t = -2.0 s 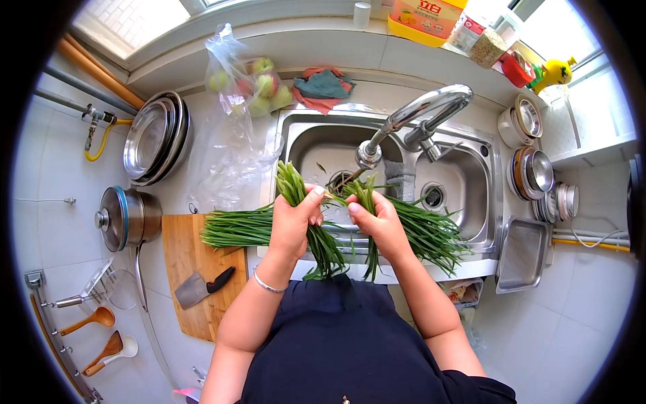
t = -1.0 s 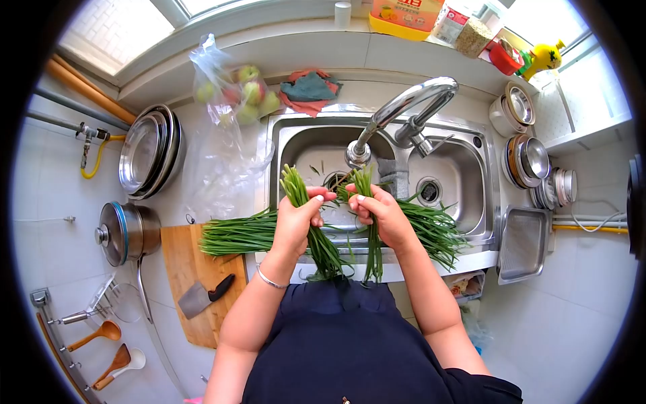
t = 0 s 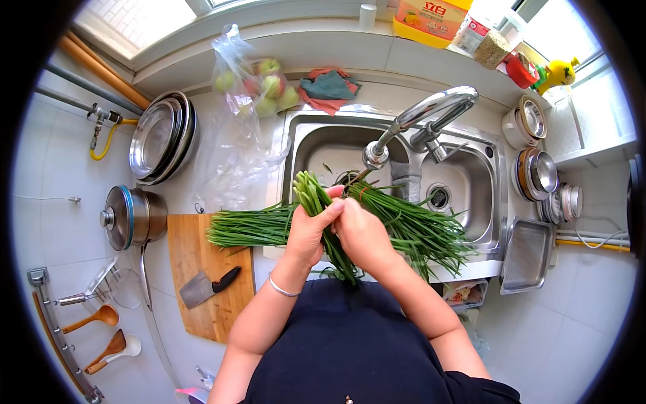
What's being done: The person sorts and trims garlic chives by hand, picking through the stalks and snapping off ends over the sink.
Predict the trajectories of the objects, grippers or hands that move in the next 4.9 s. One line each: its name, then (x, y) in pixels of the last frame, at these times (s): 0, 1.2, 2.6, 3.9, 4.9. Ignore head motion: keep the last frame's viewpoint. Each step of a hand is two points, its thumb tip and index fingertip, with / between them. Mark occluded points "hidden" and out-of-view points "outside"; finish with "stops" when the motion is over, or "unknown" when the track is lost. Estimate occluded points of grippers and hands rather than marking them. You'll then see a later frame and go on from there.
large bunch of garlic chives: (325, 222) (287, 227) (287, 227) (281, 219) (282, 220)
left hand: (338, 203)/(338, 192) (256, 200)/(260, 193) (265, 200)/(268, 193) (254, 197)/(256, 191) (254, 196)/(256, 193)
right hand: (336, 219)/(334, 200) (363, 227)/(361, 219) (330, 222)/(332, 218) (340, 201)/(342, 195) (337, 191)/(339, 192)

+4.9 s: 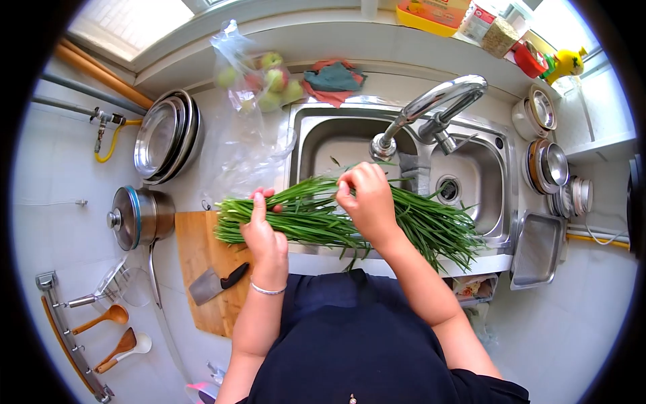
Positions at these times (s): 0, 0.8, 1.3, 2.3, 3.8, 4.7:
large bunch of garlic chives: (288, 216) (256, 227) (251, 233) (203, 295) (313, 219) (319, 227)
left hand: (259, 193)/(261, 190) (208, 213)/(211, 209) (207, 223)/(210, 218) (168, 285)/(169, 283) (321, 192)/(316, 189) (332, 209)/(329, 205)
right hand: (342, 186)/(345, 188) (361, 198)/(367, 201) (316, 181)/(314, 182) (238, 214)/(239, 208) (332, 204)/(331, 197) (334, 194)/(336, 191)

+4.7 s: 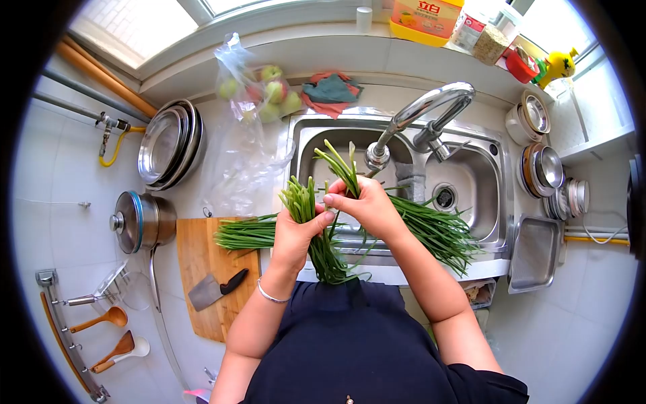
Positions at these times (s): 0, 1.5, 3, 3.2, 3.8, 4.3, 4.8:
large bunch of garlic chives: (315, 230) (315, 231) (286, 229) (276, 231) (305, 233) (314, 229) (320, 229)
small handful of garlic chives: (349, 182) (349, 190) (376, 186) (396, 184) (353, 190) (335, 211) hidden
left hand: (328, 213)/(325, 209) (327, 217)/(327, 217) (259, 199)/(262, 197) (227, 207)/(231, 203) (300, 204)/(302, 203) (320, 204)/(316, 201) (323, 207)/(320, 201)
right hand: (329, 199)/(331, 195) (343, 196)/(348, 188) (369, 188)/(374, 186) (381, 186)/(391, 181) (352, 198)/(349, 197) (335, 214)/(334, 215) (338, 208)/(338, 192)

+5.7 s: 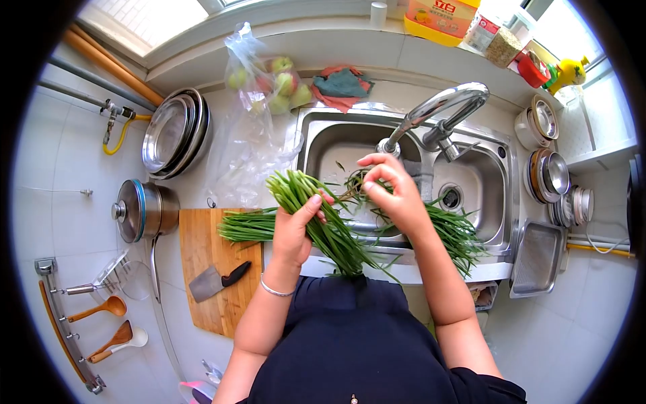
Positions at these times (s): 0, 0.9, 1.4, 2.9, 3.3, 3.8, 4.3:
large bunch of garlic chives: (321, 222) (266, 232) (258, 244) (239, 249) (237, 251) (188, 283) (210, 306)
left hand: (318, 197)/(320, 192) (185, 214)/(190, 214) (185, 230)/(188, 232) (165, 245)/(169, 249) (158, 252)/(161, 255) (134, 299)/(137, 303) (171, 299)/(173, 300)
right hand: (368, 187)/(370, 187) (397, 210)/(395, 200) (339, 219)/(338, 214) (375, 191)/(377, 187) (361, 190)/(366, 190) (303, 216)/(301, 210) (238, 210)/(237, 208)

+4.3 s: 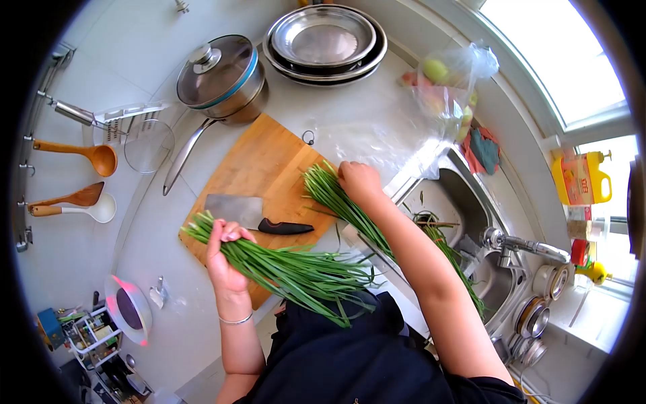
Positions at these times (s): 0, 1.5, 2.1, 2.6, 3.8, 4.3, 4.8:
large bunch of garlic chives: (275, 268) (426, 254) (444, 259) (458, 264) (453, 271) (448, 266) (457, 269)
few garlic chive stalks: hidden (470, 230) (491, 253) (477, 252) (491, 245) (492, 246) (492, 239)
left hand: (216, 224)/(220, 228) (448, 234)/(443, 223) (463, 247)/(460, 239) (477, 259)/(474, 250) (473, 261)/(470, 253) (467, 251)/(464, 248) (476, 251)/(474, 247)
right hand: (346, 175)/(345, 172) (451, 238)/(456, 223) (494, 240)/(478, 229) (480, 251)/(477, 241) (484, 257)/(483, 258) (501, 259)/(502, 248) (501, 241)/(492, 217)

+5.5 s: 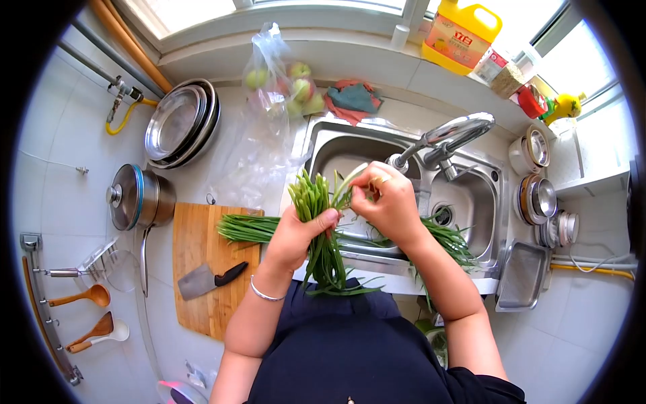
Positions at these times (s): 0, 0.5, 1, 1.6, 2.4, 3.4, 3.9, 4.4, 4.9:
large bunch of garlic chives: (322, 234) (279, 231) (238, 243) (183, 325) (209, 285) (244, 254) (325, 238) (338, 230) (331, 240)
pile of garlic chives: (252, 228) (252, 228) (252, 228) (245, 230) (360, 204) (368, 215) stops
left hand: (335, 212)/(335, 210) (223, 195)/(228, 197) (164, 230)/(168, 232) (129, 331)/(130, 331) (150, 266)/(152, 265) (193, 226)/(199, 224) (322, 202)/(323, 194) (336, 198)/(336, 193) (321, 207)/(323, 204)
right hand: (358, 189)/(359, 188) (378, 216)/(382, 202) (369, 223)/(377, 227) (251, 238)/(234, 211) (357, 207)/(358, 197) (360, 205)/(361, 202) (381, 203)/(373, 201) (371, 215)/(366, 215) (366, 220)/(370, 217)

